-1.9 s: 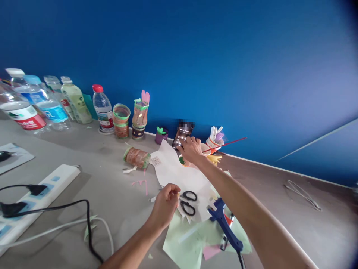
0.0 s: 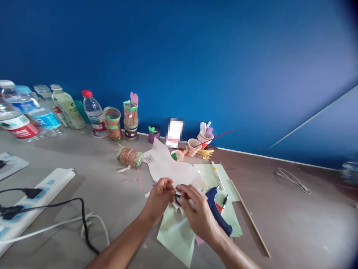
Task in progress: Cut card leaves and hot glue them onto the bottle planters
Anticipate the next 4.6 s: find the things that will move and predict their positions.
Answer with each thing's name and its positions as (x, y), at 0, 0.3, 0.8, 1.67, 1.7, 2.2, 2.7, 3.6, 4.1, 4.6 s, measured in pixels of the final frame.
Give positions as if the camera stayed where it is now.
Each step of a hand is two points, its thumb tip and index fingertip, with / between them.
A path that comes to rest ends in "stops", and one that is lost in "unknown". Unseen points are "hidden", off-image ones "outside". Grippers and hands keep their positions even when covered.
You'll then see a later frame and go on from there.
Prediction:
black-handled scissors: (177, 196) (177, 196) (177, 196) (177, 196) (177, 196) (177, 196) (177, 196) (177, 194) (182, 192) (187, 195)
small yellowish card piece: (174, 189) (177, 189) (182, 200) (183, 198) (183, 199) (183, 197) (176, 188) (171, 185) stops
left hand: (178, 190)/(174, 183) (180, 193)/(175, 185) (187, 198)/(181, 191) (185, 196)/(182, 197) (185, 197)/(182, 197) (188, 197)/(183, 195) (181, 187)/(174, 189) (174, 183)/(169, 184) stops
right hand: (182, 198)/(173, 190) (185, 198)/(178, 189) (186, 200)/(179, 199) (183, 199)/(180, 200) (183, 199)/(180, 200) (182, 201)/(181, 196) (189, 198)/(184, 197) (185, 197)/(179, 192) (186, 199)/(181, 190) (188, 202)/(177, 196)

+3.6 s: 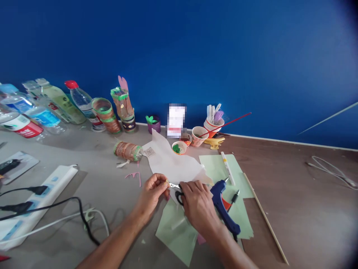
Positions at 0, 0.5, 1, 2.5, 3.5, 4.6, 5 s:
black-handled scissors: (177, 189) (182, 190) (185, 196) (175, 202) (187, 194) (175, 200) (175, 199)
right hand: (186, 194)/(179, 188) (185, 199)/(180, 187) (183, 208)/(174, 196) (176, 212)/(172, 203) (181, 199)/(178, 195) (176, 212)/(172, 202) (175, 211)/(172, 201)

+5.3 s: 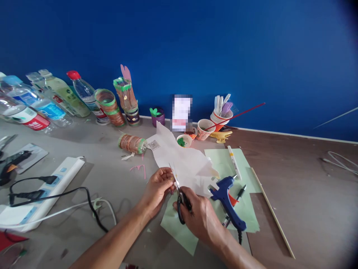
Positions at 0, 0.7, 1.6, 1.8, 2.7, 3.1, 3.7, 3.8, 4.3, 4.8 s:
black-handled scissors: (180, 192) (180, 193) (180, 193) (181, 193) (180, 193) (180, 194) (188, 187) (187, 188) (188, 183) (189, 177)
right hand: (181, 203)/(177, 195) (180, 204)/(178, 202) (181, 205)/(181, 203) (182, 204)/(181, 204) (183, 204)/(180, 201) (183, 205)/(181, 205) (186, 197)/(184, 190) (186, 196)/(184, 190) (191, 193)/(190, 177) (193, 189)/(193, 180)

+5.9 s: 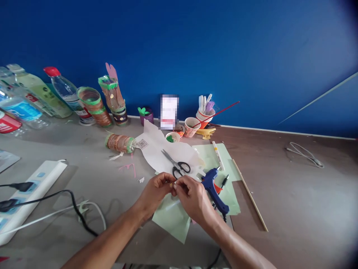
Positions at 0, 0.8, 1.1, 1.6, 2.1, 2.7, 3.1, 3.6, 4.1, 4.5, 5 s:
small yellowish card piece: (174, 185) (173, 181) (171, 179) (167, 174) (163, 173) (164, 173) (164, 174) (171, 178) (167, 176) (166, 172) (164, 176)
white marker with yellow band: (219, 155) (219, 155) (219, 155) (219, 155) (219, 155) (219, 155) (219, 155) (219, 155) (226, 153) (188, 208) (176, 207)
translucent marker cap: (214, 144) (214, 144) (214, 144) (214, 144) (214, 144) (214, 144) (214, 144) (214, 144) (224, 140) (178, 177) (166, 182)
left hand: (178, 185)/(176, 183) (174, 183)/(174, 180) (173, 180)/(172, 178) (169, 174)/(167, 172) (166, 172)/(164, 171) (167, 174)/(166, 172) (167, 174)/(165, 172) (173, 180)/(171, 177) (171, 178)/(169, 175) (168, 174)/(167, 170) (169, 176)/(166, 176)
right hand: (180, 187)/(177, 193) (228, 181)/(222, 182) (236, 190)/(229, 188) (204, 192)/(196, 192) (194, 155)/(190, 145) (192, 144)/(183, 137) (197, 142)/(194, 126) (226, 156)/(224, 153) (224, 150)/(221, 151) (183, 201)/(181, 205) (173, 199)/(170, 206)

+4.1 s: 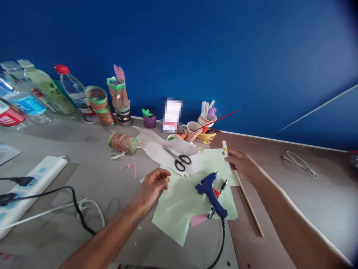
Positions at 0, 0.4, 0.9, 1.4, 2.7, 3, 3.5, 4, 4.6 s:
white marker with yellow band: (228, 157) (191, 207) (180, 207) (186, 216) (222, 196) (211, 190) (198, 201) stops
translucent marker cap: (224, 144) (181, 178) (168, 182) (165, 192) (162, 188) (162, 190) hidden hidden hidden
right hand: (224, 154)/(221, 156) (185, 202)/(182, 206) (174, 199)/(171, 206) (176, 206)/(172, 217) (217, 188)/(203, 185) (202, 194)/(196, 180) (188, 201)/(176, 193) (184, 201)/(173, 193) (184, 200)/(173, 193)

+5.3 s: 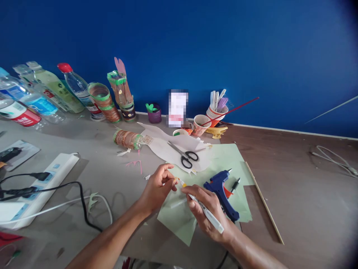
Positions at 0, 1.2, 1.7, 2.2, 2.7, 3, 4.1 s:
small yellowish card piece: (177, 180) (175, 175) (175, 173) (173, 174) (175, 177) (177, 178) (170, 174)
white marker with yellow band: (202, 207) (208, 204) (211, 203) (205, 203) (247, 204) (249, 202) (202, 205)
translucent marker cap: hidden (166, 187) (168, 187) (162, 180) hidden hidden (166, 188)
left hand: (177, 179)/(174, 168) (176, 176)/(174, 171) (174, 175)/(175, 172) (171, 176)/(177, 174) (172, 178)/(179, 177) (174, 178)/(181, 177) (167, 175)/(172, 177)
right hand: (190, 202)/(178, 193) (196, 199)/(187, 188) (196, 198)/(190, 186) (197, 196)/(192, 181) (237, 200)/(236, 183) (247, 198)/(240, 184) (197, 200)/(190, 186)

